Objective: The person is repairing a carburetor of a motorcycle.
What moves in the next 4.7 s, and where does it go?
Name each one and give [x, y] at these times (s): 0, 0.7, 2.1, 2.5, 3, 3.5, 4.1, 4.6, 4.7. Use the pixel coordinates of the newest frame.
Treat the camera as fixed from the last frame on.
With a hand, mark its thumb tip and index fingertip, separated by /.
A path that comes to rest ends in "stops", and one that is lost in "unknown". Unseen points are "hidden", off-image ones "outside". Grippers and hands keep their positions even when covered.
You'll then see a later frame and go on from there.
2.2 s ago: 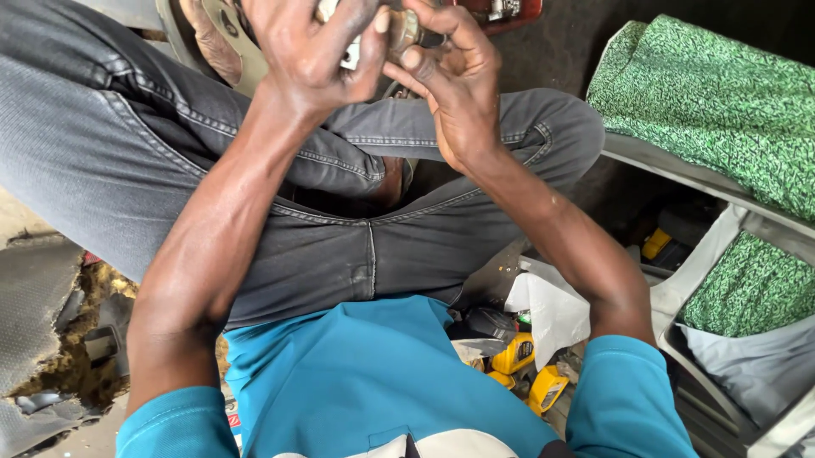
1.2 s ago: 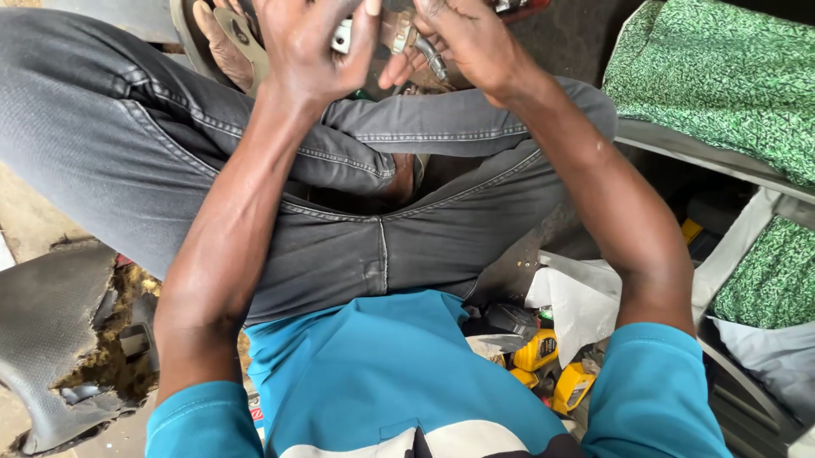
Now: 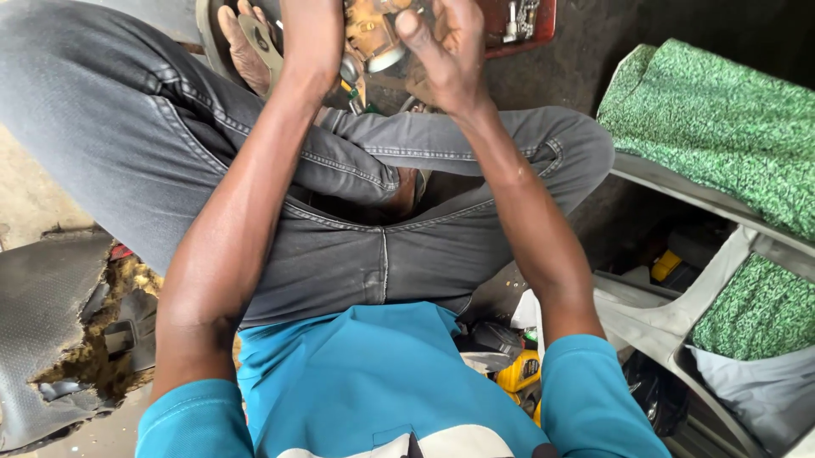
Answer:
metal motorcycle carburetor: [374, 31] [367, 27] [376, 24] [372, 30] [370, 38] [385, 53] [374, 54] [370, 60] [363, 69]
left hand: outside outside outside outside outside outside outside outside/[383, 9] outside/[384, 20]
right hand: [408, 25]/outside [423, 11]/outside [401, 12]/outside [408, 22]/outside [384, 40]/outside [393, 18]/[384, 11] [365, 17]/[373, 29] [369, 38]/[367, 21] [371, 48]/[367, 34]

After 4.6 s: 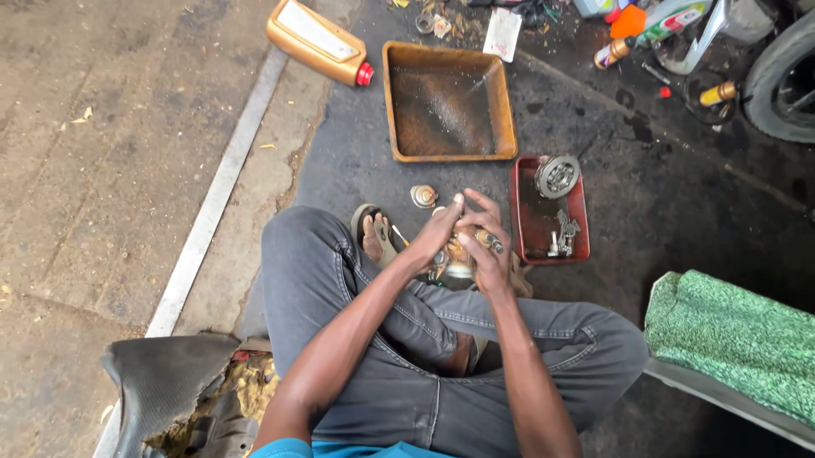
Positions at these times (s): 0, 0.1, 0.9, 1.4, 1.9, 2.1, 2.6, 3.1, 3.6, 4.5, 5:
metal motorcycle carburetor: [458, 249] [453, 254] [452, 250] [472, 235] [464, 223] stops
left hand: [457, 197]/[471, 222] [456, 198]/[470, 228] [439, 192]/[464, 217] [443, 202]/[486, 202] [461, 217]/[469, 204] [448, 223]/[469, 194] [446, 217]/[468, 195] [458, 211]/[470, 194] [462, 216]/[462, 189] [461, 231]/[463, 195] [465, 227]/[464, 194]
right hand: [461, 237]/[461, 228] [461, 243]/[460, 235] [451, 233]/[460, 238] [492, 206]/[492, 218] [481, 213]/[479, 216] [478, 225]/[480, 230] [472, 223]/[478, 232] [473, 215]/[477, 225] [478, 212]/[480, 223] [476, 213]/[478, 221] [513, 216]/[483, 210]

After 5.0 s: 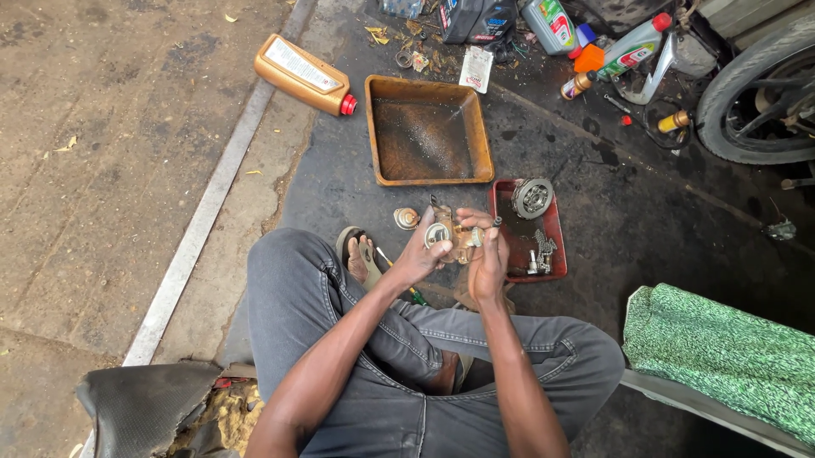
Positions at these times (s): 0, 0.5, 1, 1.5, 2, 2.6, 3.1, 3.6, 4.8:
left hand: [449, 242]/[448, 213] [455, 251]/[429, 210] [454, 248]/[426, 210] [455, 249]/[429, 210] [460, 249]/[441, 218] [462, 251]/[440, 218] [466, 253]/[445, 218] [470, 262]/[450, 222] [464, 247]/[452, 217]
right hand: [493, 230]/[465, 226] [488, 224]/[465, 220] [478, 232]/[472, 218] [474, 231]/[473, 227] [477, 227]/[466, 230] [477, 223]/[468, 225] [478, 222]/[459, 220] [480, 230]/[464, 231] [474, 222]/[463, 218]

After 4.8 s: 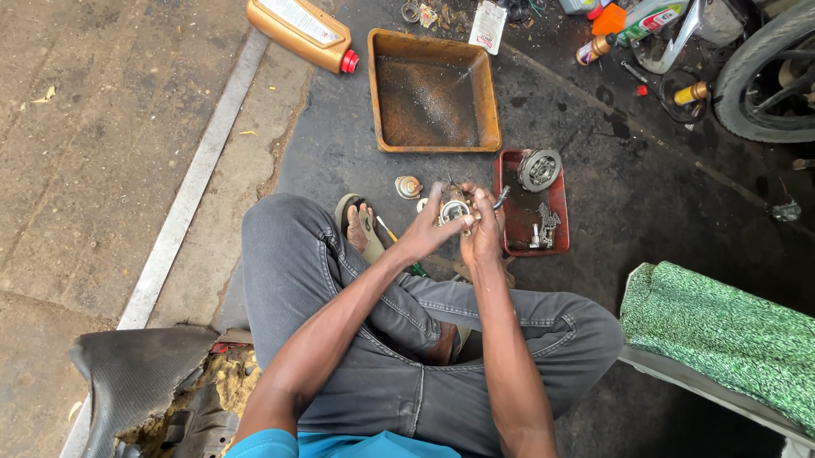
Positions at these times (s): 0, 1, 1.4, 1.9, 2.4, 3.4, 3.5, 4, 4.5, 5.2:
left hand: [469, 219]/[456, 186] [458, 197]/[434, 173] [463, 210]/[444, 181] [460, 209]/[440, 182] [463, 211]/[441, 184] [467, 217]/[446, 187] [467, 219]/[446, 188] stops
right hand: [480, 192]/[468, 188] [479, 210]/[481, 190] [473, 212]/[472, 194] [474, 218]/[473, 201] [476, 224]/[474, 198] [467, 224]/[471, 200] [467, 225]/[471, 204] [469, 225]/[465, 205] [468, 225]/[467, 202] [471, 229]/[469, 199]

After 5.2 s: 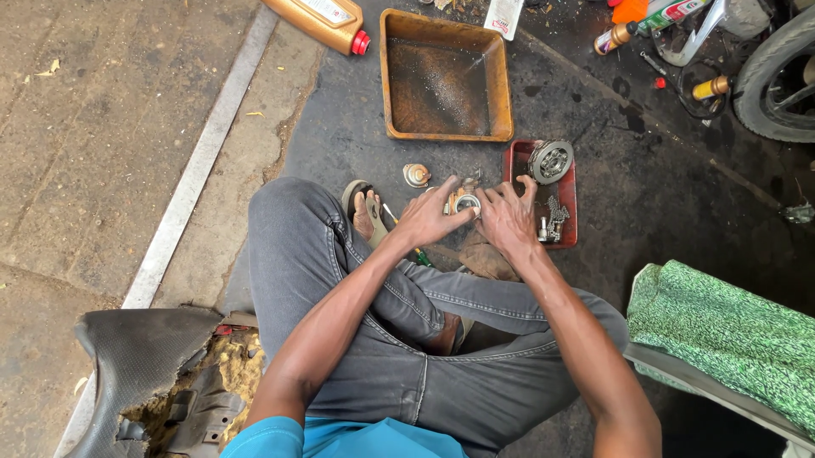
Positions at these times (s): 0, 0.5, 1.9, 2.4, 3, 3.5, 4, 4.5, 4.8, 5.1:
metal motorcycle carburetor: [466, 202] [466, 204] [461, 203] [465, 204] [455, 218] [444, 209] [440, 201] [443, 199] [446, 196] [434, 169]
left hand: [473, 215]/[456, 179] [472, 216]/[459, 181] [469, 204]/[450, 176] [470, 213]/[455, 182] [464, 226]/[450, 191] [450, 215]/[436, 182] [447, 208]/[437, 177] [449, 209]/[440, 175] [450, 207]/[441, 171] [443, 175]/[428, 144]
right hand: [478, 220]/[479, 190] [478, 219]/[479, 193] [473, 216]/[478, 194] [469, 220]/[466, 202] [471, 226]/[473, 203] [462, 212]/[457, 199] [454, 209]/[454, 188] [455, 212]/[458, 190] [461, 205]/[466, 193] [497, 171]/[508, 151]

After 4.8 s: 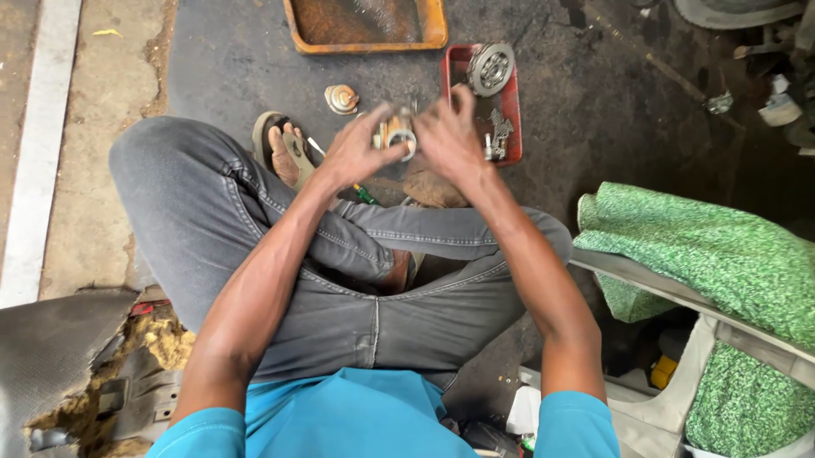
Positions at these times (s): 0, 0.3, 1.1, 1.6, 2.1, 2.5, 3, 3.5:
metal motorcycle carburetor: [399, 136] [381, 107] [395, 108] [384, 113] [382, 114] [381, 118] [368, 107] [366, 107]
left hand: [406, 149]/[390, 108] [393, 113]/[370, 77] [402, 117]/[381, 71] [387, 113]/[366, 76] [386, 113]/[365, 78] [384, 115]/[362, 82] [372, 98]/[356, 72] [369, 101]/[359, 80]
right hand: [416, 144]/[420, 130] [452, 102]/[462, 77] [434, 82]/[432, 100] [421, 108]/[421, 100] [419, 109]/[414, 99] [416, 113]/[413, 100] [410, 108]/[407, 94] [415, 93]/[403, 88]

